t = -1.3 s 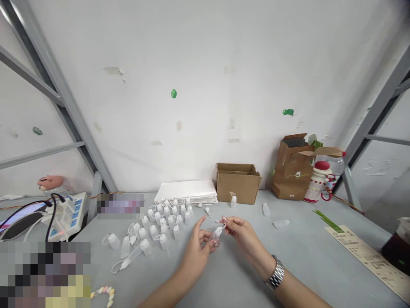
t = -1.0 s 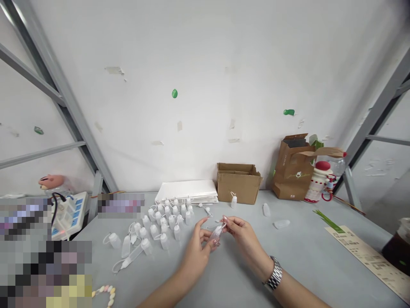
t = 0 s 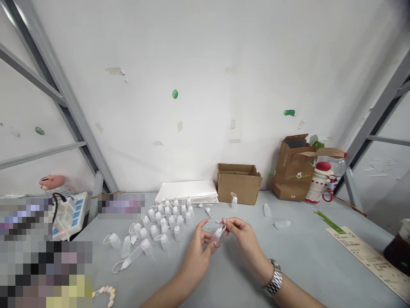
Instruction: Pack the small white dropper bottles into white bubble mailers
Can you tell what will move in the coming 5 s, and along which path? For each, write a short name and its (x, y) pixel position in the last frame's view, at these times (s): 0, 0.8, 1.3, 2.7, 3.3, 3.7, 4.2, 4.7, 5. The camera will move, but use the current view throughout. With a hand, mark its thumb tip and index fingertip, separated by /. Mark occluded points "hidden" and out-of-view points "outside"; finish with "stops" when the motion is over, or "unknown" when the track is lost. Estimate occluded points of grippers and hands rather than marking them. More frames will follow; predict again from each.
small white dropper bottle: (217, 235) (211, 231) (213, 232) (192, 229) stops
small white dropper bottle: (234, 202) (234, 202) (234, 202) (234, 202) (234, 202) (235, 200) (213, 211) (179, 251) (178, 248)
left hand: (218, 239)/(208, 221) (209, 233)/(205, 216) (207, 236)/(207, 217) (238, 288)/(240, 287) (230, 278)/(231, 276) (224, 262)/(227, 258) (231, 273)/(233, 272) unknown
right hand: (223, 219)/(222, 228) (230, 229)/(213, 222) (222, 231)/(213, 228) (188, 217)/(193, 225) (214, 211)/(210, 203) (231, 201)/(235, 200) (208, 214)/(212, 219) (178, 263)/(183, 253) (229, 228)/(226, 226)

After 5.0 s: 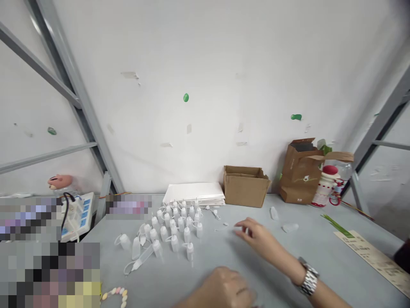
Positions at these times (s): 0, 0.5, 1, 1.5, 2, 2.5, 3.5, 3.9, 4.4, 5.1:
small white dropper bottle: (290, 228) (286, 232) (224, 239) (233, 254) (228, 247) (227, 242) stops
thin white cap strap: (225, 224) (225, 224) (226, 225) (227, 226) (229, 229) (222, 229) (222, 232) (215, 228) (209, 224) (215, 220)
left hand: (251, 300)/(251, 301) (227, 245)/(224, 223) (221, 228)/(225, 232) (233, 238)/(231, 239) (232, 236)/(227, 228) (227, 235)/(227, 231) (224, 234)/(224, 235) (222, 231)/(219, 236) (216, 226)/(214, 230) (224, 228)/(226, 229)
right hand: (239, 230)/(235, 228) (294, 233)/(286, 236) (232, 244)/(221, 237) (230, 224)/(228, 228) (235, 229)/(235, 234) (232, 232)/(233, 240) (234, 229)/(230, 234) (224, 252)/(222, 255) (225, 249)/(228, 255) (225, 245)/(225, 247)

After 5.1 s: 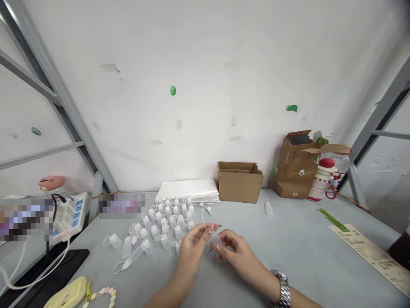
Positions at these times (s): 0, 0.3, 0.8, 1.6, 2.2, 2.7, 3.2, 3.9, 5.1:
right hand: (214, 244)/(214, 245) (216, 243)/(211, 249) (220, 243)/(220, 247) (214, 243)/(219, 249) (218, 239)/(215, 251) (217, 239)/(211, 246) (216, 239)/(216, 254) (214, 242)/(212, 243) (218, 236)/(216, 251)

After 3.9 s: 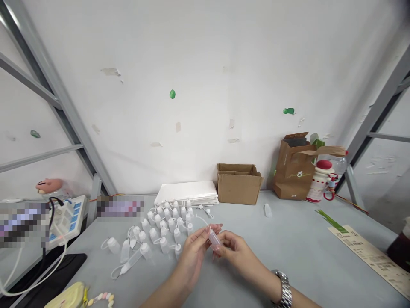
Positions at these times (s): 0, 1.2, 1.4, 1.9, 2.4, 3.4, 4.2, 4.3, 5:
white nozzle cap: (208, 211) (208, 211) (208, 211) (208, 211) (208, 211) (210, 211) (221, 226) (221, 226) (222, 235)
thin white cap strap: (202, 220) (204, 220) (204, 219) (203, 219) (204, 221) (206, 219) (213, 217) (214, 217) hidden
left hand: (211, 227)/(218, 228) (213, 228)/(219, 224) (213, 229)/(220, 226) (213, 228)/(220, 223) (213, 230)/(221, 227) (220, 237)/(218, 229) (224, 241)/(218, 227) (225, 242)/(217, 227) (214, 243)/(210, 220)
right hand: (214, 245)/(212, 246) (217, 239)/(215, 253) (222, 236)/(217, 251) (222, 235)/(215, 250) (224, 234)/(218, 252) (213, 213)/(210, 216) (221, 227)/(218, 227) (222, 227)/(219, 226) (220, 236)/(222, 235)

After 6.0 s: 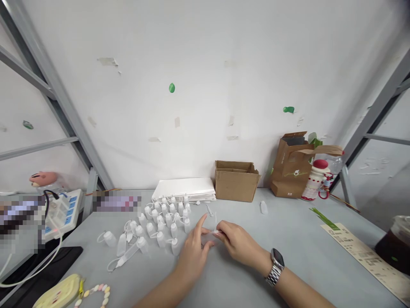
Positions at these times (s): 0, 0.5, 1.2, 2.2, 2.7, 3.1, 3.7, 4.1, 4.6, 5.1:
small white dropper bottle: (213, 235) (212, 231) (213, 230) (217, 235) (216, 233) (216, 235) (215, 236) (239, 203) stops
small white dropper bottle: (263, 207) (263, 207) (263, 207) (263, 207) (263, 207) (263, 207) (263, 207) (263, 207) (263, 212) (262, 216)
left hand: (209, 239)/(206, 215) (213, 231)/(201, 213) (215, 230)/(205, 215) (218, 240)/(207, 219) (218, 239)/(207, 218) (216, 240)/(208, 220) (218, 237)/(209, 219) (218, 235)/(213, 223) (215, 233)/(211, 223) (218, 238)/(216, 227)
right hand: (218, 231)/(218, 239) (228, 208)/(225, 215) (221, 220)/(225, 228) (222, 217)/(225, 225) (222, 217)/(226, 225) (222, 220)/(225, 228) (221, 221)/(225, 230) (237, 190)/(237, 198) (243, 189)/(242, 195) (261, 216)/(258, 213)

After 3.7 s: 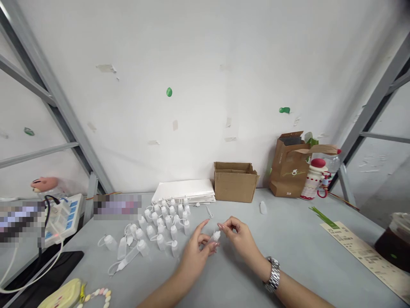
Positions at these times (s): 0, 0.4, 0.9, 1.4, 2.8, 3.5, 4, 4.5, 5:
small white dropper bottle: (215, 237) (238, 204) stops
small white dropper bottle: (263, 208) (263, 208) (262, 212) (262, 216) (210, 234) (207, 231) (202, 232) (206, 232) (207, 233)
thin white cap strap: (209, 212) (209, 212) (209, 212) (209, 212) (207, 221) (203, 218) (201, 219) (199, 216) (195, 221)
left hand: (218, 239)/(209, 220) (218, 236)/(213, 225) (215, 234)/(211, 224) (218, 239)/(216, 228) (217, 233)/(214, 226) (213, 229)/(215, 222) (207, 230)/(207, 223) (212, 230)/(213, 224) (201, 222)/(208, 224)
right hand: (220, 222)/(224, 231) (235, 191)/(236, 199) (242, 190)/(241, 196) (261, 217)/(258, 214) (217, 221)/(218, 226) (216, 233)/(208, 232) (208, 248)/(205, 239) (206, 244)/(208, 240) (208, 239)/(213, 241)

